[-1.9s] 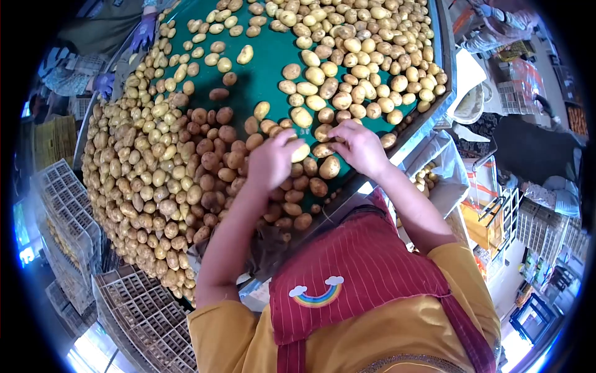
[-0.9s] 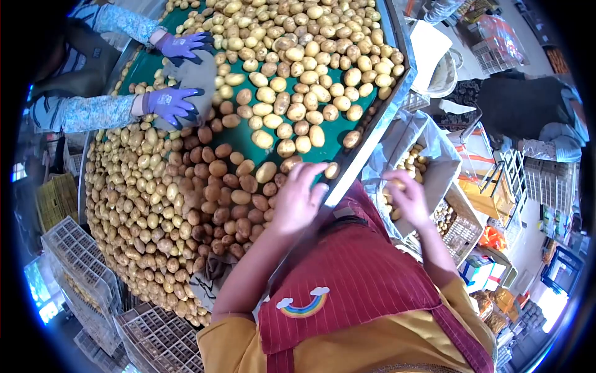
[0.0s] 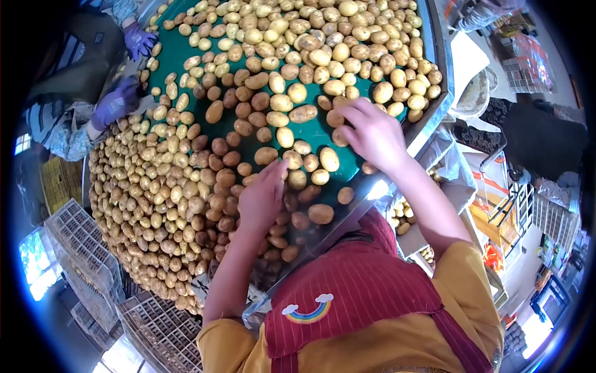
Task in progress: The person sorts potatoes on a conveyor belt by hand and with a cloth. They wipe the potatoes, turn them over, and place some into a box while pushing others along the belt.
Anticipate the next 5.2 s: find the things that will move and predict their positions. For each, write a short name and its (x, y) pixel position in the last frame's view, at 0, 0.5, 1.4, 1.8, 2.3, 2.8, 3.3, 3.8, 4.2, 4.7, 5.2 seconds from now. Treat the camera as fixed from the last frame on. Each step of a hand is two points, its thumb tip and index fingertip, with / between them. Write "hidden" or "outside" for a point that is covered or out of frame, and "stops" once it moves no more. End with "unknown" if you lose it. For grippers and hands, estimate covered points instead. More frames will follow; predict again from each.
grey-brown cloth: (207, 282) (207, 282) (207, 282) (225, 279) (246, 276) (234, 248) (279, 215) (282, 280) (282, 280) (245, 244) (217, 264)
handful of small potatoes: (339, 117) (336, 119) (335, 206) (454, 212) (491, 218) hidden hidden hidden hidden hidden hidden
round golden potato: hidden hidden hidden hidden hidden (487, 232) (485, 232) (394, 241) (382, 239) (457, 236) hidden
left hand: (282, 180)/(285, 159) (292, 141)/(294, 138) (330, 184)/(322, 153) (304, 212)/(297, 186) (232, 242)/(221, 229) (221, 227)/(213, 211) (246, 228)/(235, 207) (393, 258)/(395, 220) (384, 251)/(379, 228) (242, 258)/(222, 243) (185, 271)/(177, 262)
right hand: (346, 125)/(341, 114) (330, 122)/(324, 114) (342, 181)/(313, 177) (476, 210)/(466, 187) (503, 223)/(498, 209) (494, 235)/(486, 224) (492, 233)/(481, 230) (385, 250)/(403, 237) (373, 248)/(384, 231) (454, 249)/(472, 227) (326, 149)/(316, 132)

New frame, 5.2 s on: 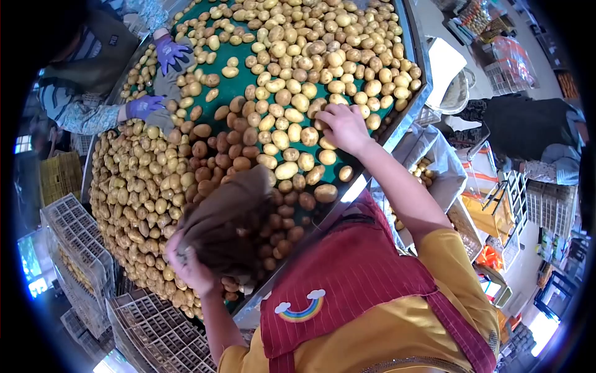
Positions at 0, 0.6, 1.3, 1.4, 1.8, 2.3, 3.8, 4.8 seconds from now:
grey-brown cloth: (228, 224) (229, 198) (300, 224) (282, 217) (277, 194) (269, 196) (207, 88) (235, 79)
small tan potato: (322, 123) (501, 212) hidden hidden hidden hidden hidden hidden
small yellow potato: hidden hidden hidden hidden (325, 84) (445, 217) hidden hidden
left hand: (191, 241)/(183, 231) (224, 210)/(213, 194) (284, 235)/(278, 203) (256, 230)/(249, 203) (249, 206)/(247, 193) (254, 219)/(248, 194) (227, 89)/(220, 73) (233, 86)/(232, 70)
right hand: (327, 132)/(319, 117) (494, 211)/(508, 212) (308, 213)/(278, 181) (309, 209)/(287, 189) (323, 92)/(324, 84) (452, 196)/(457, 174) (238, 98)/(218, 79) (262, 82)/(248, 71)

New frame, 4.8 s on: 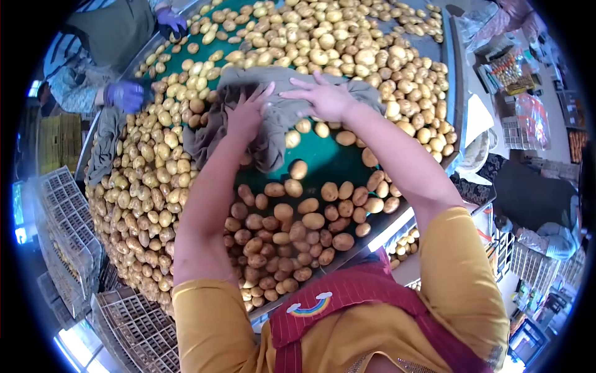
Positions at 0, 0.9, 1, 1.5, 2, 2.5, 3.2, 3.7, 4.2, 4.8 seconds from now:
grey-brown cloth: (277, 110) (310, 73) (339, 54) (298, 126) (300, 120) (322, 115) stops
handful of small yellow potatoes: hidden hidden hidden hidden hidden (349, 189) (368, 196) (374, 177) (400, 203) (431, 254)
blemished brown potato: hidden hidden hidden (263, 78) (263, 78) (263, 78) (263, 78) (272, 71) (349, 80) (421, 152)
left hand: (267, 106)/(269, 87) (367, 95)/(361, 67) (350, 58)/(344, 43) (231, 37)/(227, 34) (215, 60)/(210, 61) (321, 160)/(324, 128) (294, 77)/(299, 65) (287, 78)/(271, 67) (353, 88)/(352, 65) (427, 171)/(443, 151)
right hand: (301, 114)/(288, 96) (387, 93)/(376, 74) (388, 71)/(383, 54) (325, 227)/(322, 213) (317, 218)/(312, 199) (350, 165)/(342, 172) (375, 180)/(359, 186) (387, 172)/(368, 153) (410, 199)/(393, 178) (439, 252)/(434, 230)

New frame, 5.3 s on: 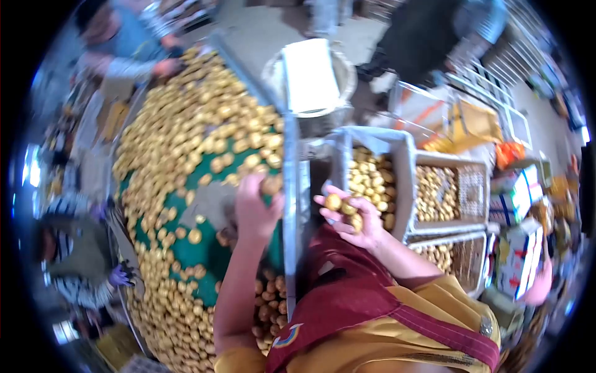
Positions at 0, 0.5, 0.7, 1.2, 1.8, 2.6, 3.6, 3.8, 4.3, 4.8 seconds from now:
grey-brown cloth: (214, 205) (214, 205) (214, 205) (202, 234) (171, 285) (173, 251) (156, 212) (138, 301) (174, 368) (175, 315)
handful of small yellow potatoes: (345, 209) (430, 145) (379, 211) hidden hidden hidden hidden hidden hidden hidden
blemished brown potato: (270, 186) (295, 238) (347, 209) hidden hidden hidden hidden hidden hidden hidden
left hand: (276, 193)/(266, 178) (307, 245)/(301, 224) (345, 222)/(339, 199) (264, 251)/(240, 224) (151, 289)/(150, 277) (183, 255)/(170, 245) (152, 223)/(144, 217) (126, 310)/(116, 305) (195, 369)/(180, 371) (200, 318)/(184, 317)
right hand: (352, 200)/(329, 188) (429, 133)/(431, 124) (379, 183)/(360, 187) (436, 181)/(445, 152) (189, 249)/(174, 244) (195, 219)/(190, 216) (180, 190)/(160, 184) (144, 276)/(128, 276) (183, 356)/(169, 357) (181, 290)/(170, 297)

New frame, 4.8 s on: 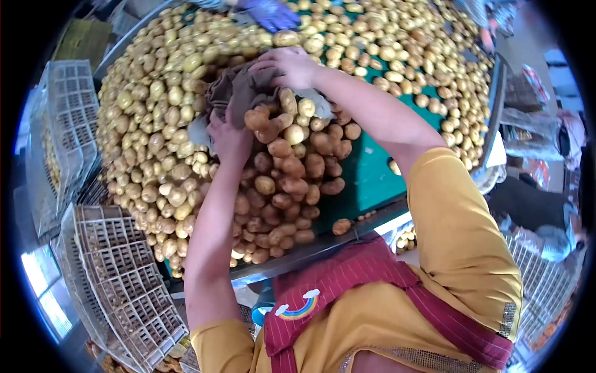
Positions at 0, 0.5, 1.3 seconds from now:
grey-brown cloth: (247, 93) (282, 82) (283, 81)
small brown potato: hidden (408, 174) (445, 188)
left hand: (244, 126)/(229, 102) (264, 116)/(253, 93) (268, 111)/(250, 97)
right hand: (275, 85)/(252, 70) (404, 172)/(405, 167) (444, 195)/(449, 185)

